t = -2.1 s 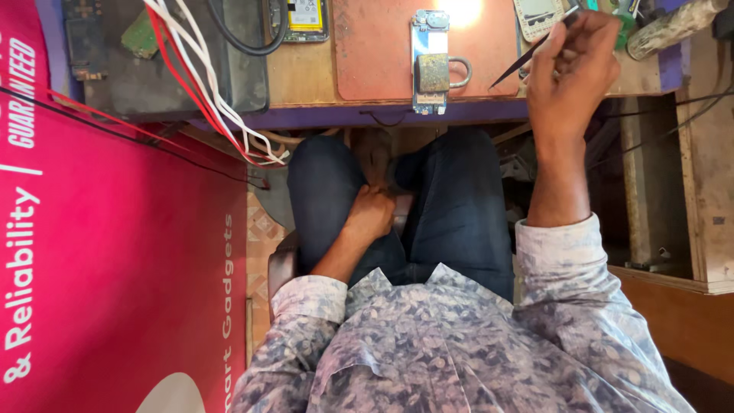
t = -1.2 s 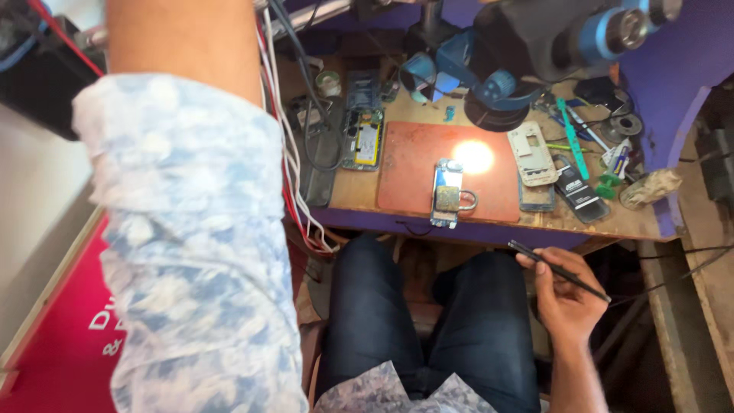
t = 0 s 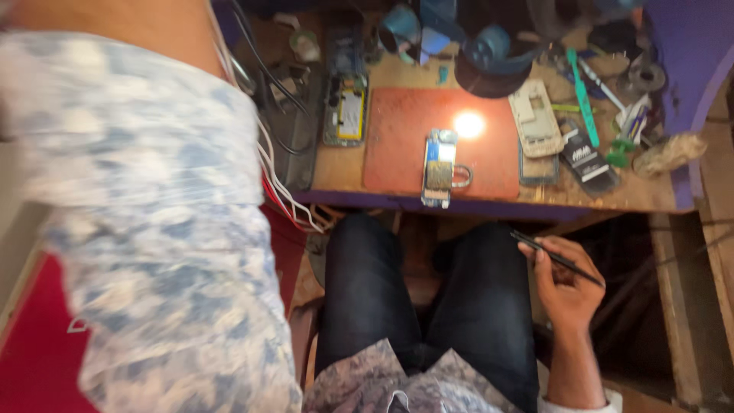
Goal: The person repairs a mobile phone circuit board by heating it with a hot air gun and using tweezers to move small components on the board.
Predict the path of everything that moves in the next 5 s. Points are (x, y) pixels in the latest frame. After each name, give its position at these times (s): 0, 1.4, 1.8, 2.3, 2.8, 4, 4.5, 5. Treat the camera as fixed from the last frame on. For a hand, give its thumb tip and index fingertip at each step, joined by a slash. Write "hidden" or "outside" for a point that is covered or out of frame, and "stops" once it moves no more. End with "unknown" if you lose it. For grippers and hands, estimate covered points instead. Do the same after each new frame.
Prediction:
black tweezers: (557, 259) (669, 314) (624, 298) (545, 229) (536, 227) (537, 235) stops
hot air gun: hidden (385, 341) (454, 310) (453, 272) (453, 260) (457, 253) stops
left hand: (327, 335)/(326, 321) (416, 385)/(410, 357) (469, 319)/(458, 299) (466, 269)/(458, 262) (464, 261)/(453, 261) (463, 256)/(450, 250) stops
right hand: (542, 251)/(548, 244) (635, 294)/(642, 283) (594, 284)/(600, 279) (507, 223)/(513, 218) (507, 223)/(513, 222) (504, 229)/(504, 225) stops

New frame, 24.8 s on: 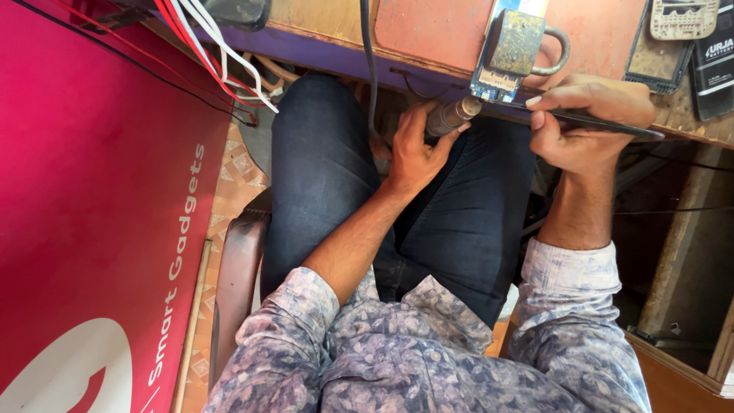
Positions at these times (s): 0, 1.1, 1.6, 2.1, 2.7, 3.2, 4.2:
right hand: (539, 100)/(537, 96) (537, 94)/(539, 87) (538, 96)/(542, 93) (539, 96)/(542, 91) (539, 96)/(543, 90) (540, 95)/(542, 90) (544, 103)/(557, 93)

